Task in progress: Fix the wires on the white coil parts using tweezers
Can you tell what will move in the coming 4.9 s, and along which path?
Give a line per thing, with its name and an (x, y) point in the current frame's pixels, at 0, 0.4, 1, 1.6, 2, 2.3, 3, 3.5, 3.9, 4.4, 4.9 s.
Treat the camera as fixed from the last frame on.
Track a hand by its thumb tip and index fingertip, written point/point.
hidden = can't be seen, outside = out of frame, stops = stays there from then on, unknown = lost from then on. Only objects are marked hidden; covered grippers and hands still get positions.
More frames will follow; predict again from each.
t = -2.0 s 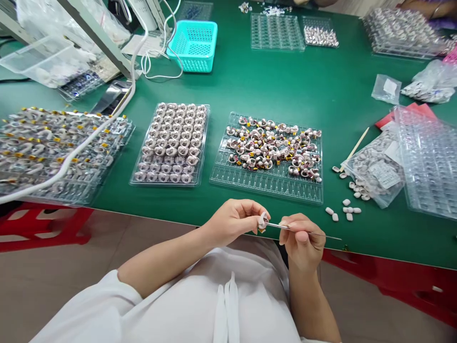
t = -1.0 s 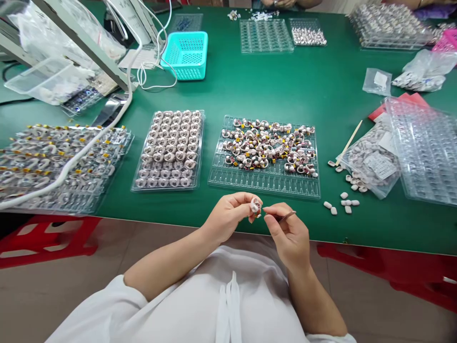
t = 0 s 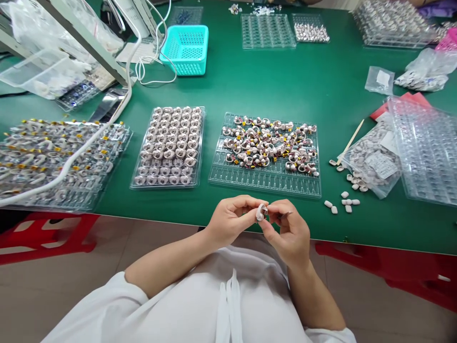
metal tweezers: (277, 216) (280, 214) (285, 211) (284, 214) (285, 214) (284, 213) (285, 211) (286, 213) (288, 212) (289, 215) (279, 217)
left hand: (268, 212)/(268, 208) (264, 212)/(269, 207) (268, 216)/(273, 214) (268, 218)/(272, 217) (268, 218)/(275, 216) (264, 218)/(275, 217) (266, 212)/(271, 209) (269, 210)/(270, 207) (265, 210)/(269, 207) (266, 203)/(263, 200) (268, 203)/(267, 204)
right hand: (261, 220)/(266, 213) (265, 215)/(266, 212) (267, 213)/(268, 217) (267, 217)/(270, 219) (269, 216)/(271, 219) (267, 218)/(271, 220) (268, 220)/(267, 213) (268, 215)/(267, 216) (272, 212)/(269, 214) (272, 214)/(270, 210) (272, 214)/(270, 202)

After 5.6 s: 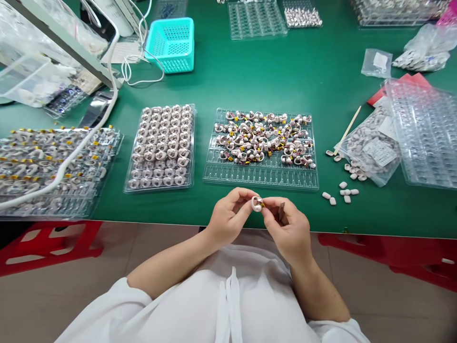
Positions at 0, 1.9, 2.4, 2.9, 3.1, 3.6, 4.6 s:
white coil part with wires: (256, 203) hidden hidden (150, 203) (131, 211) (91, 210) hidden
metal tweezers: (281, 212) hidden hidden hidden hidden (62, 159) hidden

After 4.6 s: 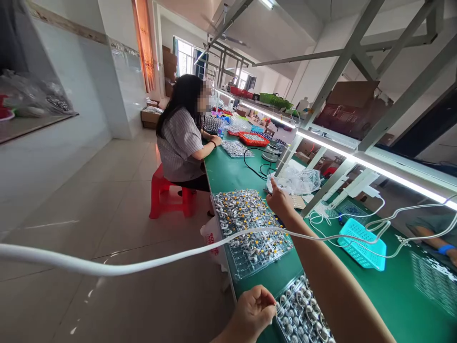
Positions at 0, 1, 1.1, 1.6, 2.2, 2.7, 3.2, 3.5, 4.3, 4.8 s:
white coil part with wires: hidden (264, 305) (264, 302) (265, 301) (268, 303) (270, 306) (267, 299) outside hidden hidden
metal tweezers: hidden (269, 191) (271, 189) (269, 192) (255, 197) (243, 200) (256, 219) outside hidden hidden
small piece of yellow tape: hidden hidden hidden hidden hidden (235, 194) (244, 221) outside hidden hidden
left hand: (277, 312)/(272, 309) (269, 292)/(268, 294) (268, 291)/(267, 292) (268, 290)/(267, 291) (270, 294)/(268, 297) (272, 296)/(270, 298) (269, 290)/(268, 290) outside unknown
right hand: (268, 195)/(274, 178) (264, 193)/(268, 191) (264, 194)/(268, 192) (263, 193)/(266, 193) (252, 179)/(249, 187) (234, 192)/(238, 197) (246, 222)/(250, 226) outside unknown

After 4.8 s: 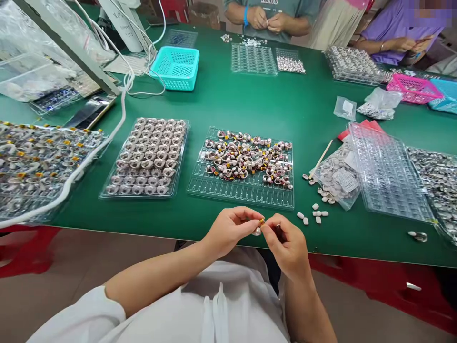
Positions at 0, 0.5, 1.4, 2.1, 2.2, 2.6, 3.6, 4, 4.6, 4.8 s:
white coil part with wires: (257, 231) (256, 230) (253, 228) hidden hidden hidden (239, 236) (249, 230) (246, 227) (245, 225)
metal tweezers: (280, 232) (277, 230) (275, 225) (274, 224) (274, 224) (272, 232) (265, 232) (275, 229) (273, 226) (272, 225)
small piece of yellow tape: (262, 222) (261, 220) (256, 219) (257, 219) (256, 220) (251, 224) (254, 223) (255, 222) (253, 221) (251, 219)
left hand: (266, 223)/(263, 222) (263, 222)/(262, 221) (254, 221)/(258, 221) (250, 226)/(256, 224) (251, 225)/(258, 223) (250, 227)/(250, 228) (249, 223)/(245, 230) (250, 223)/(254, 221) (240, 228)/(249, 222) (242, 235)/(248, 220)
right hand: (264, 226)/(263, 235) (263, 225)/(263, 235) (258, 219)/(260, 216) (260, 221)/(259, 225) (259, 221)/(257, 225) (254, 228)/(254, 225) (248, 232)/(246, 222) (259, 228)/(255, 224) (258, 222)/(254, 219) (255, 222)/(253, 219)

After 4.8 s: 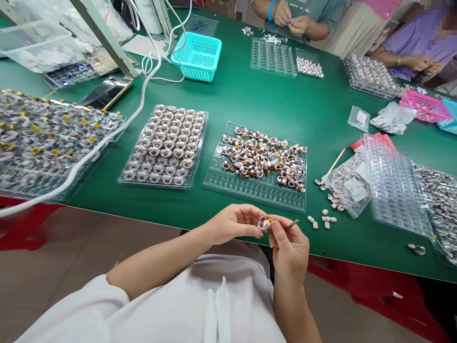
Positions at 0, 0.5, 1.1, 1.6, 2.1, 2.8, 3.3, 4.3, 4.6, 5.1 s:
white coil part with wires: (264, 224) (260, 214) (260, 216) (260, 217) (261, 222) (256, 225) (256, 224) (259, 224) (259, 224) (260, 220)
metal tweezers: (290, 227) (282, 222) (279, 217) (277, 222) (277, 222) (275, 230) (273, 245) (274, 238) (275, 236) (269, 248)
small piece of yellow tape: (270, 218) (264, 219) hidden hidden (259, 221) hidden hidden hidden hidden hidden
left hand: (264, 234)/(267, 219) (263, 213)/(266, 209) (259, 215)/(263, 210) (258, 216)/(267, 211) (255, 218)/(266, 216) (255, 223)/(263, 220) (257, 223)/(260, 221) (258, 223)/(266, 220) (259, 222)/(266, 219) (267, 219)/(266, 218)
right hand: (274, 221)/(270, 218) (268, 218)/(265, 218) (267, 218)/(263, 221) (262, 220)/(261, 222) (261, 222)/(261, 227) (261, 229)/(262, 223) (264, 231)/(260, 226) (264, 227)/(264, 227) (264, 226)/(264, 228) (265, 233)/(265, 224)

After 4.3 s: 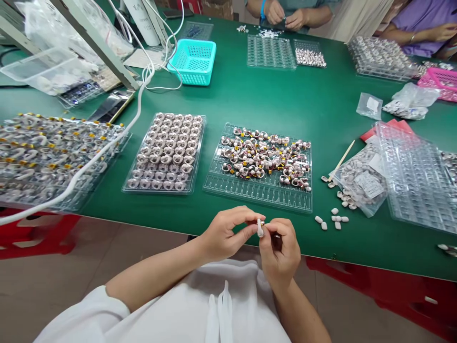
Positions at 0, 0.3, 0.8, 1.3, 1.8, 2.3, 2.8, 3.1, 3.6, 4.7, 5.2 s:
white coil part with wires: (260, 228) (259, 228) (260, 223) (259, 225) (264, 217) (261, 216) (267, 233) (258, 226) (253, 217) (259, 220) (260, 223)
metal tweezers: (276, 242) (277, 241) (271, 254) (271, 253) (365, 227) (344, 201) (289, 238) (275, 237) (276, 242) (285, 229) (285, 230)
small white plastic cap: hidden hidden hidden hidden hidden hidden (277, 220) (263, 219) stops
left hand: (258, 227)/(267, 223) (259, 226)/(266, 223) (266, 223)/(266, 221) (259, 224)/(264, 223) (263, 216)/(263, 219) (263, 215)/(265, 219) (268, 229)/(278, 232) (256, 222)/(266, 223) (261, 214)/(263, 219) (259, 218)/(267, 214) (258, 221)/(270, 211)
right hand: (266, 231)/(265, 231) (265, 230)/(264, 232) (267, 236)/(264, 228) (264, 240)/(262, 233) (357, 218)/(352, 214) (342, 199)/(337, 199) (276, 225)/(277, 221) (269, 225)/(264, 214) (265, 229)/(265, 225) (267, 224)/(266, 219) (266, 224)/(265, 219)

